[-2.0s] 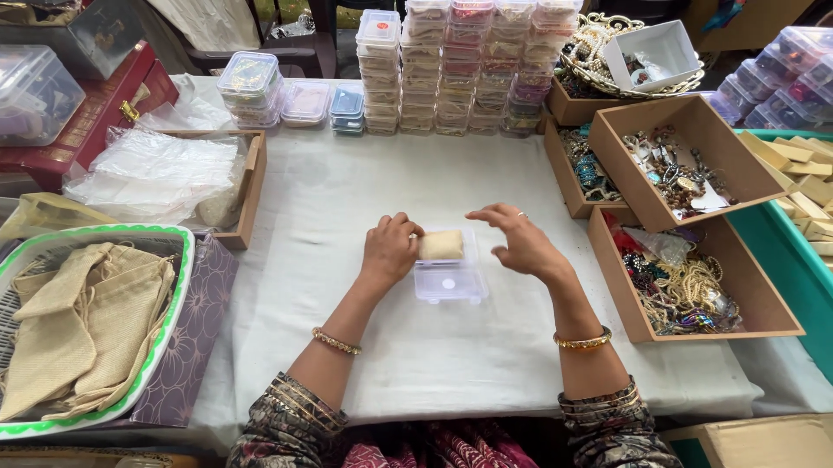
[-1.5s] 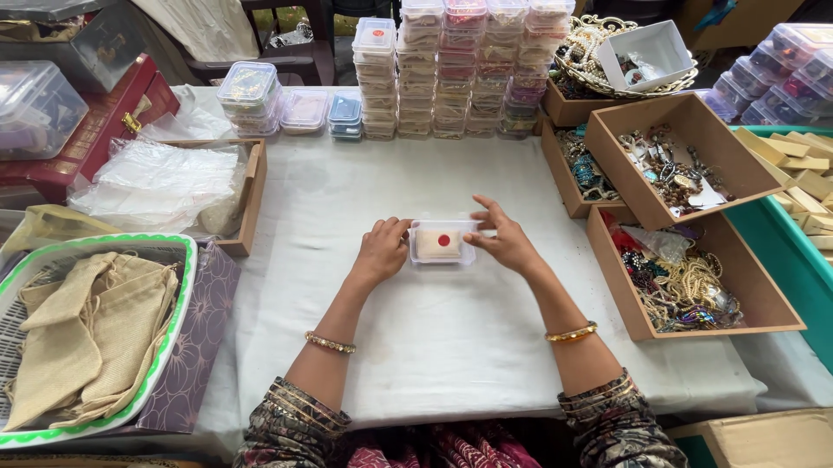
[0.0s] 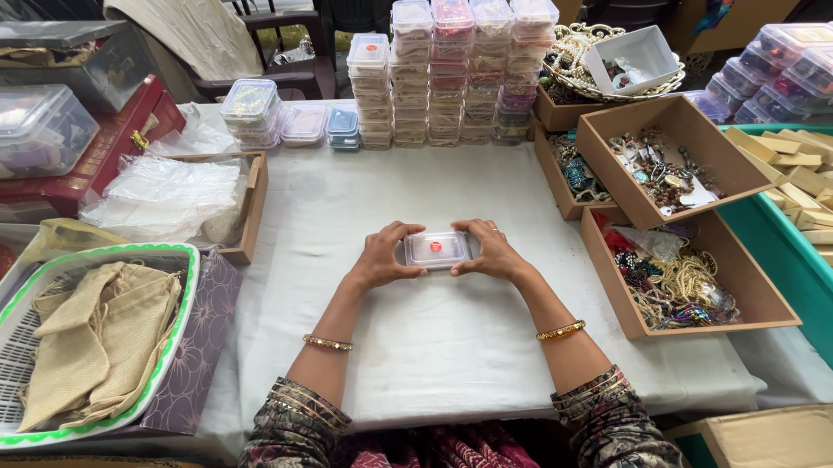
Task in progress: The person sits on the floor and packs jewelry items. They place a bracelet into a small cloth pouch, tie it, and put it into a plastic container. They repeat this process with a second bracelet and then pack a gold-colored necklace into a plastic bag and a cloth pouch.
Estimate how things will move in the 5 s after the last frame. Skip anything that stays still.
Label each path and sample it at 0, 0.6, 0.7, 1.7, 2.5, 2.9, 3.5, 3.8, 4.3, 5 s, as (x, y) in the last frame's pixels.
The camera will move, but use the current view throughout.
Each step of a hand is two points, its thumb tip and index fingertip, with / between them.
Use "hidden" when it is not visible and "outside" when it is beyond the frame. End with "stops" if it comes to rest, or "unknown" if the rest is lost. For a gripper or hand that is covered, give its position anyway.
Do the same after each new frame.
clear plastic container with red sticker and pouch inside: (436, 248) (344, 21) (352, 23) hidden hidden hidden (362, 32) stops
gold-colored bead necklace: (685, 277) (685, 277) (685, 277) (685, 277) (695, 278) (758, 203) (470, 241) (429, 258) (429, 262) (429, 266)
left hand: (422, 274)/(419, 227) (369, 44)/(326, 33) (375, 43)/(334, 33) (389, 202)/(388, 184) (442, 283)/(442, 249) (447, 281)/(446, 247) (432, 242)/(465, 247) (405, 238)/(431, 235) (444, 249)/(448, 225) (411, 247)/(437, 240)
right hand: (449, 282)/(453, 230) (447, 274)/(446, 233) (447, 275)/(446, 236) (457, 259)/(458, 239) (703, 277)/(710, 263) outside/(832, 158) (493, 202)/(487, 189) (436, 236)/(437, 222) (453, 235)/(426, 231) (429, 249)/(422, 260)

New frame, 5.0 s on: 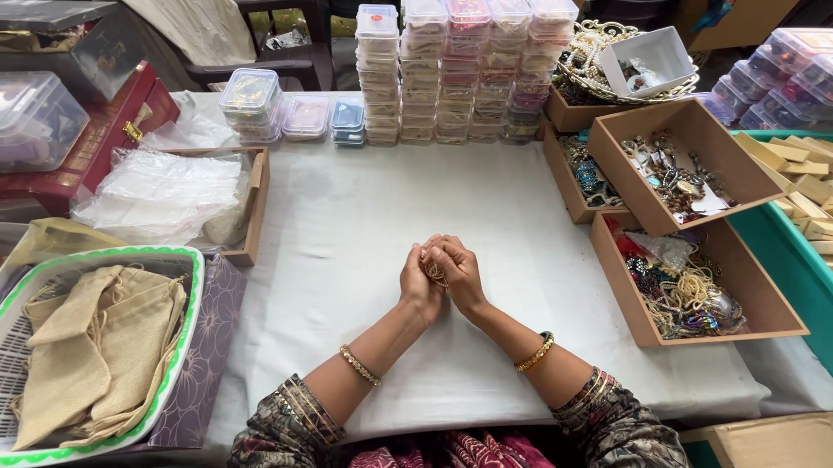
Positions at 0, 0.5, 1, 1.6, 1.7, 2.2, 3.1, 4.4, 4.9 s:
gold-colored bead necklace: (433, 266) (432, 272) (438, 257) (442, 259) (443, 260) (433, 273) (430, 277) (477, 238) (494, 236)
large clear zip bag: hidden hidden hidden hidden hidden hidden (157, 189) (433, 136) (457, 239)
left hand: (416, 247)/(442, 240) (427, 252)/(444, 251) (425, 234)/(435, 234) (463, 261)/(443, 217) (457, 250)/(436, 204) (163, 192)/(158, 190) (146, 211)/(153, 199) (402, 176)/(402, 175) (412, 223)/(421, 217)
right hand: (435, 250)/(428, 261) (435, 241)/(426, 231) (441, 245)/(416, 244) (449, 247)/(431, 240) (446, 244)/(428, 241) (423, 258)/(410, 255) (419, 264)/(407, 262) (473, 224)/(465, 215) (489, 227)/(482, 216)

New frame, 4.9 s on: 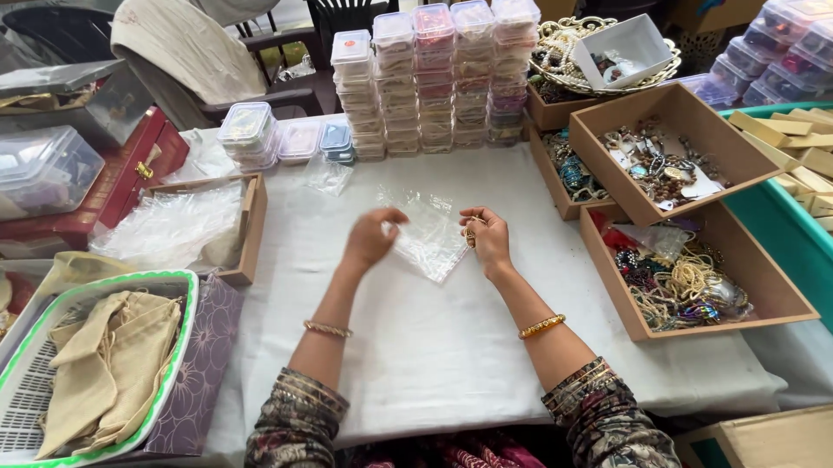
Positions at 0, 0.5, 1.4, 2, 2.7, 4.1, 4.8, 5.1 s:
gold-colored bead necklace: (470, 231) (459, 237) (463, 237) (461, 235) (458, 246) (466, 249) (469, 234) (461, 237)
large clear zip bag: (427, 235) (420, 236) (301, 282) stops
small clear zip bag: (327, 174) (327, 174) (333, 185) (433, 231) (438, 223) (446, 249) stops
left hand: (394, 226)/(403, 220) (403, 224)/(386, 180) (375, 193)/(363, 181) (442, 241)/(435, 216) (437, 229)/(433, 219) (435, 270)/(457, 217) (462, 263)/(457, 212) (463, 264)/(453, 203)
right hand: (468, 223)/(461, 214) (444, 241)/(447, 233) (447, 241)/(448, 237) (441, 234)/(443, 234) (446, 227)/(446, 233) (465, 253)/(462, 248) (456, 235)/(452, 228) (454, 242)/(452, 227)

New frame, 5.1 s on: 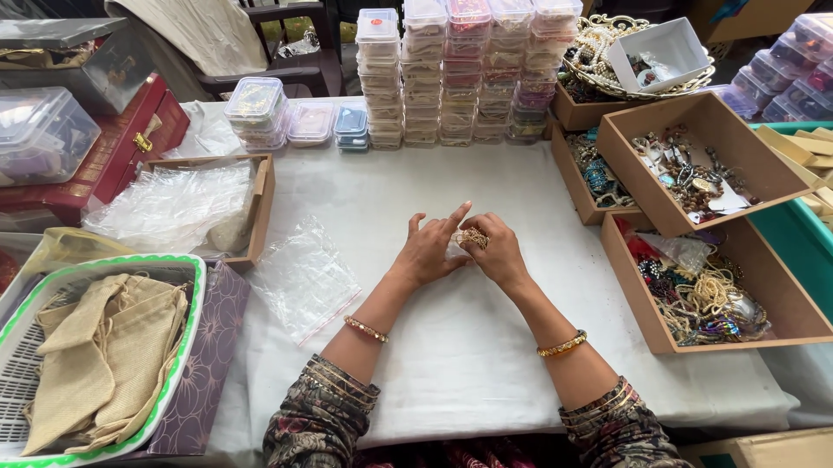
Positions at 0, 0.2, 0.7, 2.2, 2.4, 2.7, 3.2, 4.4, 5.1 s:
gold-colored bead necklace: (472, 238) (471, 241) (470, 245) (454, 245) (455, 245) (447, 245) (447, 245) (456, 238) (452, 237)
small clear zip bag: (459, 244) (461, 245) (462, 246) (450, 246) (449, 246) (446, 246) (442, 243) (454, 237) (450, 237)
left hand: (473, 266)/(467, 202) (473, 266)/(467, 201) (473, 266)/(469, 201) (466, 279)/(470, 200) (457, 280)/(466, 203) (455, 271)/(467, 205) (446, 257)/(454, 206) (447, 217)/(447, 220) (449, 210)/(449, 215)
right hand: (465, 242)/(464, 227) (462, 243)/(467, 223) (467, 242)/(464, 223) (457, 249)/(456, 244) (460, 248)/(458, 244) (455, 245)/(458, 241) (474, 252)/(449, 244) (446, 254)/(452, 231) (445, 249)/(451, 229)

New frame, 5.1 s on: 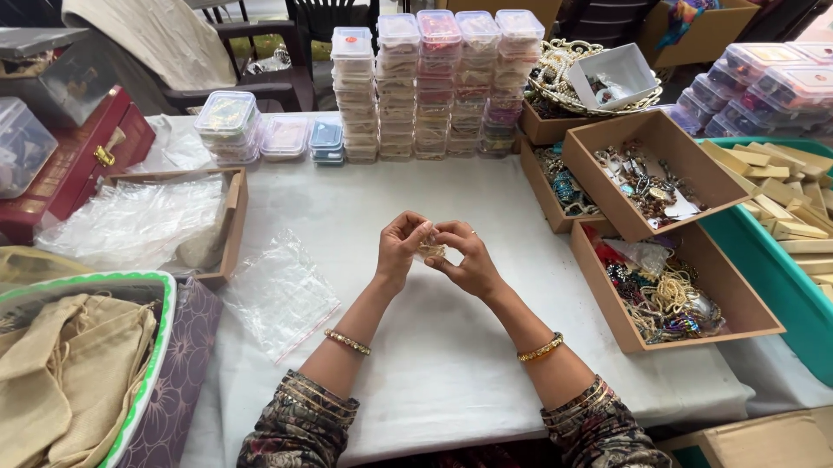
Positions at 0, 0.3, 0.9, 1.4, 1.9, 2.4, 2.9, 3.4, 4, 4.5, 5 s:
gold-colored bead necklace: (431, 248) (425, 241) (422, 241) (420, 242) (436, 235) (436, 239) (436, 252) (440, 247) (438, 255) (438, 266) (441, 252)
small clear zip bag: (429, 248) (424, 242) (422, 242) (421, 242) (437, 232) (437, 235) (437, 241) (437, 246) (437, 259) (438, 265) (441, 252)
left hand: (427, 223)/(427, 227) (415, 218)/(415, 222) (412, 218)/(413, 221) (414, 220)/(414, 223) (420, 222)/(420, 227) (424, 223)/(425, 224) (423, 220)/(423, 218) (436, 245)/(436, 239) (438, 274)/(432, 263) (434, 259)/(431, 243) (439, 263)/(438, 243)
right hand: (425, 261)/(430, 241) (430, 250)/(439, 228) (427, 250)/(434, 231) (421, 258)/(430, 243) (447, 235)/(454, 222) (449, 236)/(454, 221) (445, 239)/(445, 233) (451, 245)/(450, 242) (446, 281)/(450, 269) (452, 264)/(452, 254) (444, 260)/(447, 242)

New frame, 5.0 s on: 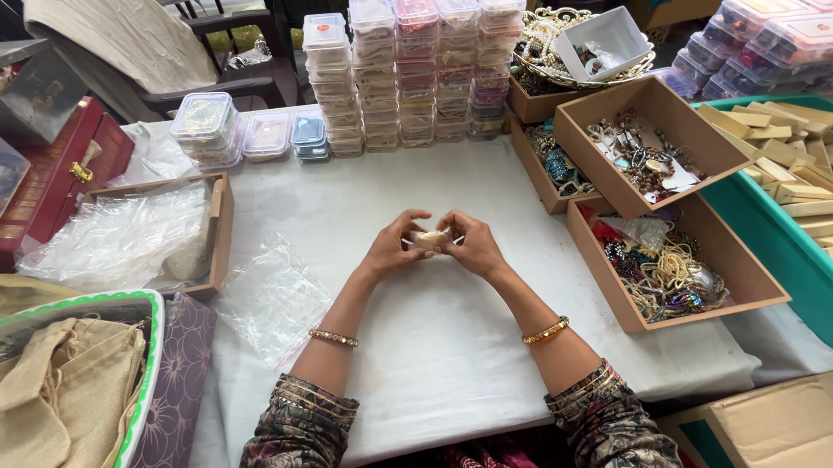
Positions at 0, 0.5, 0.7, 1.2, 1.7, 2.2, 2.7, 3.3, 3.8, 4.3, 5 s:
gold-colored bead necklace: (431, 239) (426, 236) (434, 234) (420, 252) (426, 253) (427, 267) (466, 213) (436, 242) (436, 244) (440, 240) hidden
small clear zip bag: (431, 239) (426, 236) (434, 234) (419, 248) (429, 250) (430, 264) (470, 211) (440, 239) (440, 242) (444, 240) (445, 236)
beige cloth drawstring pouch: (29, 364) (29, 364) (29, 364) (29, 364) (32, 341) (35, 316) (409, 248) (411, 249) (404, 240) (402, 231) (405, 237)
left hand: (430, 251)/(427, 230) (426, 240)/(422, 226) (415, 225)/(414, 216) (411, 247)/(404, 225) (102, 339)/(101, 329) outside (382, 253)/(391, 250) (410, 250)/(408, 248) (415, 243)/(411, 243) (421, 248)/(415, 245) (437, 253)/(431, 238)
right hand: (435, 247)/(437, 228) (433, 241)/(431, 228) (437, 234)/(436, 228) (422, 251)/(418, 229) (428, 256)/(423, 243) (428, 265)/(424, 254) (467, 213)/(469, 204) (435, 242)/(434, 229) (435, 250)/(434, 241) (439, 238)/(438, 233) (439, 236)/(444, 228)

